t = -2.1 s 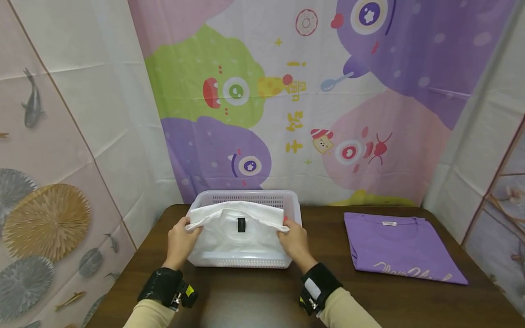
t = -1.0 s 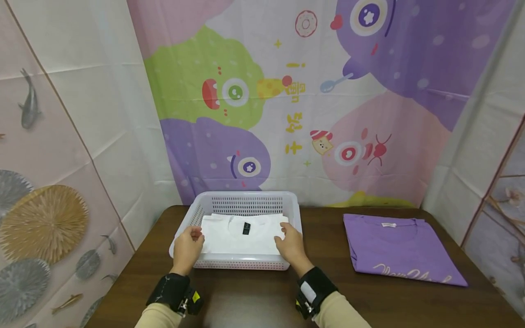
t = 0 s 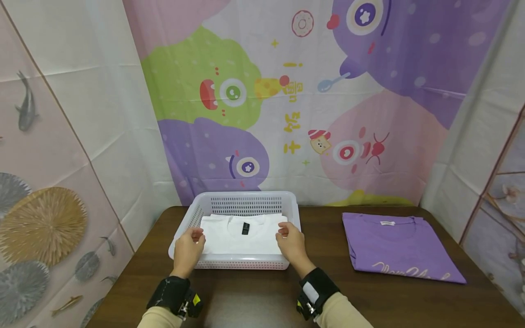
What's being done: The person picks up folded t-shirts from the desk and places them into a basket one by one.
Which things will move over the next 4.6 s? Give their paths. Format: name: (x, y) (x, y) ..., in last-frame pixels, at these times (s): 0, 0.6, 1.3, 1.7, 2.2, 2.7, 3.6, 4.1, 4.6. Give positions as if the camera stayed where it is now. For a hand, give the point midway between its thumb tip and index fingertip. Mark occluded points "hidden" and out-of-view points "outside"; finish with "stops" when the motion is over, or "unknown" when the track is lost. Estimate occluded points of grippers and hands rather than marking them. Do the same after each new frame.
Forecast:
left hand: (203, 230) (231, 225) (302, 241) (335, 258) (344, 266) (348, 254) unknown
right hand: (275, 226) (286, 221) (340, 226) (388, 246) (435, 271) (453, 274) (447, 273) (445, 274) (441, 279)

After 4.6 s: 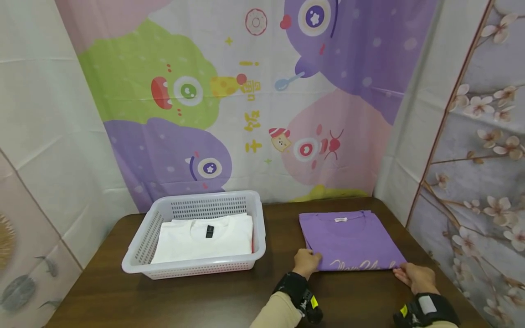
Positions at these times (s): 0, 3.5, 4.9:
folded purple t-shirt: (349, 241) (311, 307) (286, 318)
left hand: (313, 253) (259, 319) (233, 302)

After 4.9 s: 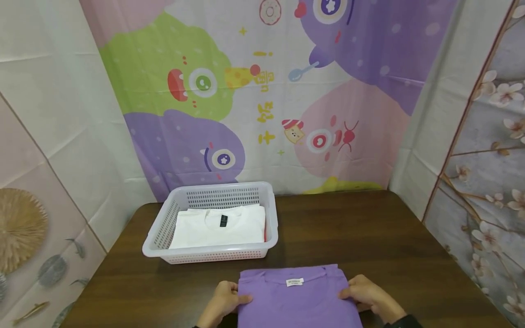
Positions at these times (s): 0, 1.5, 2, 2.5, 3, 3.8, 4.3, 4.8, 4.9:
folded purple t-shirt: (298, 305) (285, 291) (282, 285) (275, 278) (261, 267) (240, 247) (227, 230) (214, 214) (212, 210)
left hand: (247, 289) (233, 271) (227, 263) (217, 257) (203, 248) (181, 232) (169, 214) (157, 196) (155, 193)
right hand: (333, 291) (323, 267) (323, 257) (317, 251) (304, 243) (284, 223) (274, 209) (263, 196) (261, 193)

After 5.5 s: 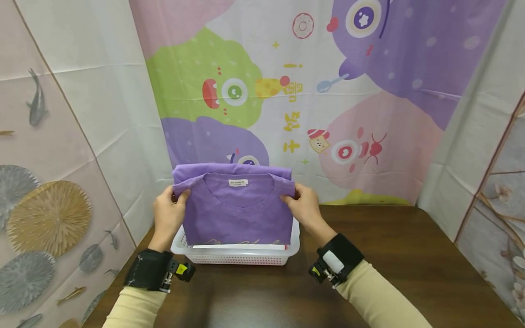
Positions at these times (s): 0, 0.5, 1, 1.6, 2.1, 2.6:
folded purple t-shirt: (236, 207) (236, 216) (236, 219) (240, 218) (244, 226) (244, 226)
left hand: (188, 188) (192, 199) (193, 205) (196, 216) (200, 236) (198, 236)
right hand: (280, 192) (277, 203) (275, 208) (276, 216) (272, 236) unknown

